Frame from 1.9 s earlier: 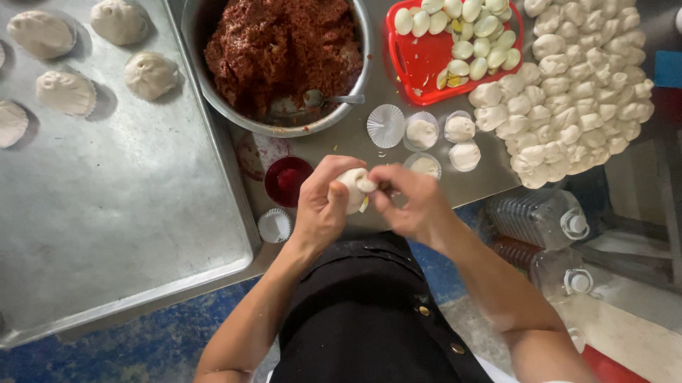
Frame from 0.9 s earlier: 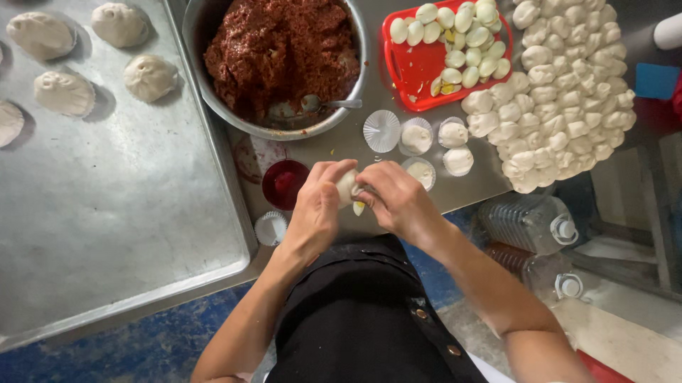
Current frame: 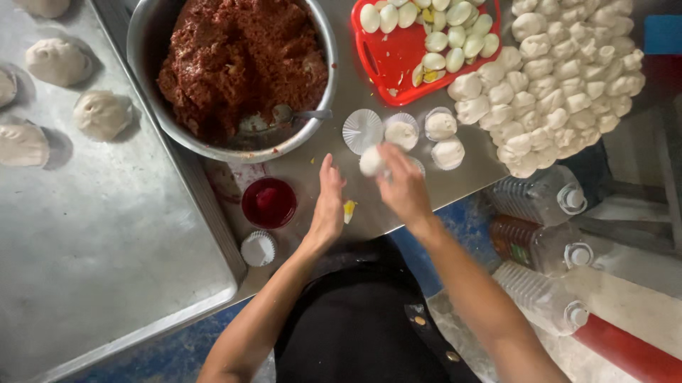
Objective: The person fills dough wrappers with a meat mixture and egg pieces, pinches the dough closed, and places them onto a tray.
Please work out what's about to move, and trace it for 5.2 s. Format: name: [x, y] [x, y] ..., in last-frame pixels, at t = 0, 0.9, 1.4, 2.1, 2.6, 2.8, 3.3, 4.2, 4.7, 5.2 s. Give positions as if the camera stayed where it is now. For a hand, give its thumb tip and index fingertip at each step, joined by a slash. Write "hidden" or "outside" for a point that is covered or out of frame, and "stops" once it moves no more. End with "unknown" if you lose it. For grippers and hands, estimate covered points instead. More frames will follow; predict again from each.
filled white dough bun: [372, 162] [409, 186] [367, 167] [426, 193] [417, 193] stops
white dough piece made into a bun: [472, 110] [472, 110] [472, 110] [472, 110] [459, 126] [461, 149] [467, 148] [421, 125] [265, 211] [265, 218]
stack of white paper liners: [362, 131] [353, 157] [366, 159] [342, 148] [352, 146] stops
white paper liner: hidden [347, 161] [365, 164] [424, 194] [417, 195] stops
left hand: [337, 174]/[331, 155] [321, 133]/[353, 140] [339, 145]/[368, 145] [326, 135]/[334, 134] [310, 150]/[312, 145] [304, 168]/[309, 164] [434, 145]/[439, 147] [393, 77]/[450, 79] [244, 110]/[316, 70] [153, 134]/[193, 108]
right hand: [376, 177]/[378, 148] [408, 198]/[415, 172] [374, 182]/[384, 152] [430, 186]/[452, 171] [453, 137]/[466, 131] [460, 166]/[469, 163] [457, 161]/[471, 156] [422, 149]/[423, 145] [265, 149]/[355, 91] [307, 211]/[319, 185]

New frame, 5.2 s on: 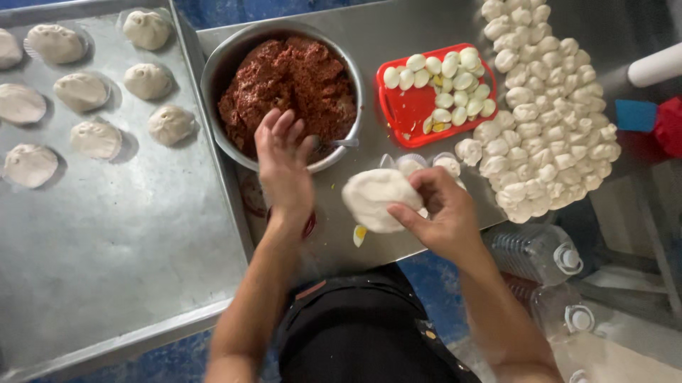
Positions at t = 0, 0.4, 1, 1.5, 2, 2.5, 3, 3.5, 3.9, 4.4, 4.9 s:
white dough piece made into a bun: [380, 199] [345, 193] [329, 225] [282, 211] [283, 196] [281, 147] [288, 148] [300, 155] stops
metal spoon: [335, 144] [335, 144] [332, 153] [321, 128] [312, 165] [328, 144] [318, 146] [320, 146] [319, 145] [323, 135] [317, 148]
left hand: [281, 138]/[303, 126] [306, 181]/[346, 175] [326, 223]/[346, 222] [298, 219]/[304, 211] [290, 200]/[294, 192] [275, 147]/[284, 136] [274, 151]/[281, 141] [297, 158]/[297, 145] [286, 155]/[292, 145] [298, 160]/[290, 145] [299, 161]/[293, 148]
right hand: [386, 211]/[398, 191] [401, 181]/[399, 151] [344, 152]/[353, 135] [340, 148]/[335, 138] [334, 163]/[323, 161] [347, 173]/[334, 154] [341, 171]/[334, 151] [347, 173]/[334, 153] [345, 174]/[333, 156] [343, 170]/[336, 151] [348, 177]/[335, 160]

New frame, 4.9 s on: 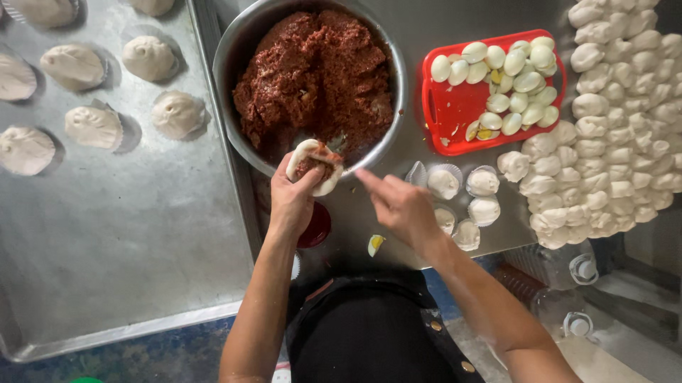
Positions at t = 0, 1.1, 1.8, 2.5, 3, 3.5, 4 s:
white dough piece made into a bun: [315, 167] [310, 168] [358, 222] [387, 234] [397, 255] [380, 228] [399, 254]
metal spoon: [342, 165] [369, 146] [417, 167] stops
boiled egg wedge: [375, 245] [375, 245] [396, 237] [392, 233] [392, 252] [384, 239] [391, 260]
left hand: [318, 166]/[312, 148] [283, 164]/[304, 149] [348, 217]/[357, 206] [389, 234]/[386, 215] [400, 258]/[402, 226] [393, 242]/[376, 214] [398, 263]/[395, 228]
right hand: [372, 189]/[360, 169] [387, 147]/[389, 125] [393, 240]/[401, 228] [409, 255]/[406, 237] [415, 251]/[414, 241] [405, 244]/[415, 234] [430, 270]/[439, 229]

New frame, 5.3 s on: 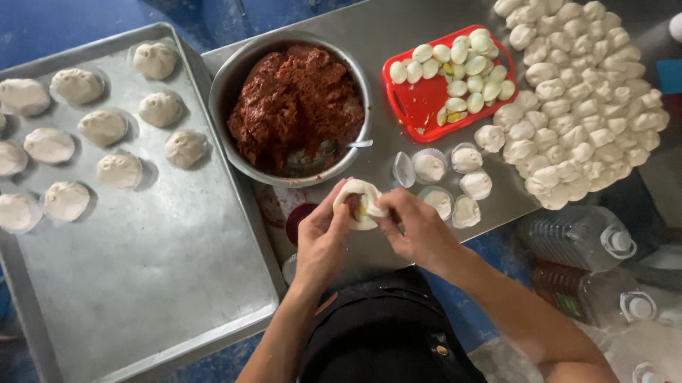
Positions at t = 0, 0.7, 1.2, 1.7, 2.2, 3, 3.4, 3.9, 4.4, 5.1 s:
white dough piece made into a bun: [359, 203] [359, 203] [345, 221] [353, 226] [357, 215] [357, 232] [428, 230] [422, 176] [372, 175] [435, 162]
stack of white paper liners: [404, 169] [404, 169] [404, 169] [404, 169] [404, 169] [404, 169] [404, 169] [386, 161] [368, 172] [382, 150]
white paper liner: hidden hidden hidden hidden hidden hidden [402, 166] [382, 163] [372, 174] [438, 164]
left hand: [349, 211]/[348, 181] [332, 209]/[347, 182] [322, 251]/[336, 196] [331, 230]/[362, 206] [323, 205]/[357, 191] [331, 218]/[360, 215] [387, 191]/[394, 186] [363, 164]/[365, 166] [343, 168]/[365, 166] [359, 162]/[362, 161]
right hand: [375, 220]/[381, 197] [371, 219]/[370, 194] [371, 227]/[366, 206] [371, 234]/[373, 217] [376, 217]/[378, 208] [367, 256]/[371, 217] [423, 241]/[436, 218] [420, 186]/[427, 164] [381, 178]/[376, 160] [432, 178]/[438, 152]

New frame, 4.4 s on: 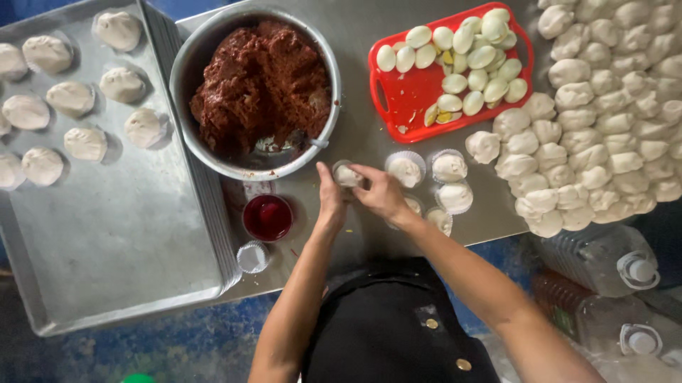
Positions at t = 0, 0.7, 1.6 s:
white dough piece made into a bun: [347, 176] [404, 182] hidden
stack of white paper liners: [341, 173] [360, 149] [356, 140]
white paper liner: [345, 176] [403, 187] hidden
left hand: [317, 164]/[345, 161] [332, 162]/[342, 156] [412, 232]/[404, 229]
right hand: [355, 182]/[353, 161] [398, 199]/[409, 171] [463, 213]/[460, 177]

